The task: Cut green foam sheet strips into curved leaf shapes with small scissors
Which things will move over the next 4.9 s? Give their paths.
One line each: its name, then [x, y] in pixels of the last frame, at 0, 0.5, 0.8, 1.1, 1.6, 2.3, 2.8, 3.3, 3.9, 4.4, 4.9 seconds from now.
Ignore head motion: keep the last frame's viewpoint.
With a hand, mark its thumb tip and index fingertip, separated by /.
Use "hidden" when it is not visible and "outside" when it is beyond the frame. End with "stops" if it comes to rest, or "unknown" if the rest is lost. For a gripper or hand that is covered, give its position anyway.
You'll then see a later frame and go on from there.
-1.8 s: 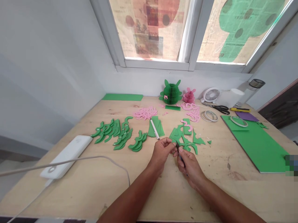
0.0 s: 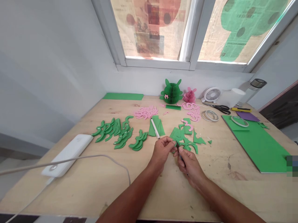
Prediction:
small dark thread snips: [180, 154] [180, 155] [180, 155] [179, 155] [180, 155] [180, 155] [179, 154] [189, 150] [208, 141] [213, 140] [213, 141]
left hand: [178, 142]/[174, 145] [177, 143]/[175, 146] [176, 142]/[174, 145] [177, 143]/[175, 146] [176, 143]/[175, 146] [177, 143]/[176, 147] [177, 144]/[176, 147] [174, 142]/[173, 145] [180, 151]/[182, 149] [186, 152]/[190, 150] [185, 150]/[189, 149]
right hand: [180, 147]/[176, 156] [179, 147]/[175, 157] [179, 147]/[175, 157] [179, 147]/[175, 157] [179, 147]/[175, 157] [179, 147]/[175, 157] [179, 147]/[176, 157] [189, 142]/[182, 148] [211, 133]/[202, 138] [217, 133]/[207, 136] [218, 133]/[207, 136]

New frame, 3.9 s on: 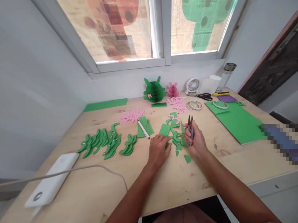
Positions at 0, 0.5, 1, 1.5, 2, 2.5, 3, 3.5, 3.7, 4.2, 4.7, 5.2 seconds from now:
small dark thread snips: [191, 129] [196, 126] [196, 127] [186, 126] [179, 135] [179, 135] [182, 132] [180, 132] [177, 133] [179, 128] [181, 131] [181, 131]
small green foam piece: hidden hidden hidden hidden hidden hidden [162, 136] [169, 136] [168, 136] [168, 135] [172, 137] [172, 137]
left hand: [169, 144]/[171, 141] [176, 144]/[179, 141] [174, 142]/[179, 140] [167, 139]/[170, 138] [168, 142]/[169, 140] [168, 142]/[169, 141] [163, 136]/[165, 133] [170, 135]/[167, 137] [167, 134]/[165, 137] [167, 136]/[164, 140] [171, 138]/[169, 140] [171, 138]/[169, 140]
right hand: [192, 121]/[185, 127] [198, 119]/[190, 124] [198, 119]/[190, 124] [181, 127]/[181, 130] [178, 139]/[179, 138] [180, 140]/[180, 140] [179, 136]/[179, 139] [173, 135]/[176, 137] [172, 136]/[174, 138] [175, 133]/[175, 135] stops

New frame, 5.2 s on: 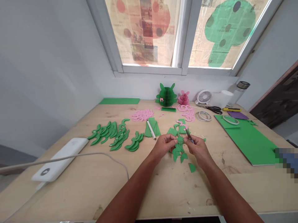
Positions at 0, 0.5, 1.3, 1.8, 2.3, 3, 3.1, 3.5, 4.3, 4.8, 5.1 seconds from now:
small dark thread snips: [189, 136] [188, 137] [178, 143] stops
small green foam piece: [180, 141] [178, 140] [172, 138] stops
left hand: [180, 141]/[176, 144] [177, 140]/[175, 143] [172, 136]/[169, 139] [173, 137]/[170, 139] stops
right hand: [183, 138]/[185, 142] [182, 139]/[184, 144] [179, 143]/[178, 154] stops

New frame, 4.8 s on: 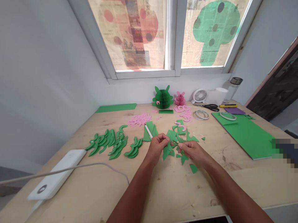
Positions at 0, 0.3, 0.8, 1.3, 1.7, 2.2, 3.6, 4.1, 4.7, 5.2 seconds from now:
small dark thread snips: [176, 144] [177, 144] [179, 141] [189, 135] [190, 136] [191, 136] [189, 140] [187, 142] [183, 136] [190, 137]
small green foam piece: [170, 141] [170, 140] [170, 140] [174, 139] [179, 141] hidden [175, 142] [174, 142] [172, 141] [180, 143]
left hand: [171, 140]/[169, 143] [171, 140]/[169, 143] [170, 137]/[169, 141] [173, 140]/[174, 141] [176, 144]/[180, 143] [168, 139]/[169, 134] [175, 141]/[169, 141] [173, 140]/[169, 139] [172, 140]/[168, 141] [180, 145]/[176, 146]
right hand: [178, 145]/[179, 154] [178, 145]/[179, 155] [180, 142]/[179, 151] [185, 136]/[183, 144] [183, 139]/[185, 145] [185, 137]/[190, 144] [182, 140]/[183, 145] [181, 144]/[185, 150] [184, 137]/[180, 144] [182, 139]/[185, 144]

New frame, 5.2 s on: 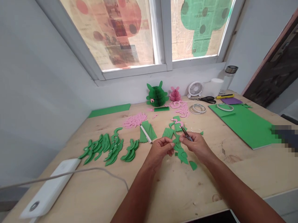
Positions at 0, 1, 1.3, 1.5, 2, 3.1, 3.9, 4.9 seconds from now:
small dark thread snips: [186, 134] [185, 136] [186, 135] [186, 134] [187, 133] [177, 137] [174, 145] [180, 140]
small green foam piece: [176, 142] [177, 142] [177, 144] [177, 144] [177, 144] [170, 145] [168, 148] [172, 147]
left hand: [176, 144]/[173, 145] [177, 143]/[175, 146] [177, 145]/[175, 147] [178, 146]/[175, 147] [179, 147]/[175, 148] [170, 145]/[167, 147] [168, 149]/[164, 150] [172, 148]/[169, 150]
right hand: [179, 137]/[182, 142] [177, 140]/[181, 144] [179, 138]/[184, 143] [179, 138]/[183, 142] [179, 137]/[183, 141] [178, 139]/[178, 147] [175, 146]/[177, 157] [175, 146]/[178, 150]

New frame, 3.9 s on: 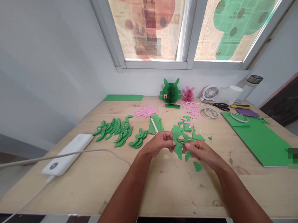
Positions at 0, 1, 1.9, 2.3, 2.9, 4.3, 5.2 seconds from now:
small dark thread snips: [183, 143] [191, 139] [193, 137] [195, 136] [199, 134] [186, 138] [185, 142]
small green foam piece: [178, 144] [182, 144] [182, 141] [186, 143] [186, 139] [177, 135] [178, 138]
left hand: [178, 145]/[173, 145] [182, 145]/[178, 146] [182, 140]/[179, 142] [188, 145]/[183, 145] [185, 141]/[182, 142] [177, 134]/[173, 135] [178, 138]/[174, 137]
right hand: [186, 144]/[185, 155] [186, 144]/[186, 148] [187, 139]/[186, 143] [188, 138]/[189, 142] [190, 135]/[192, 139] [187, 137]/[183, 148] [186, 138]/[182, 150]

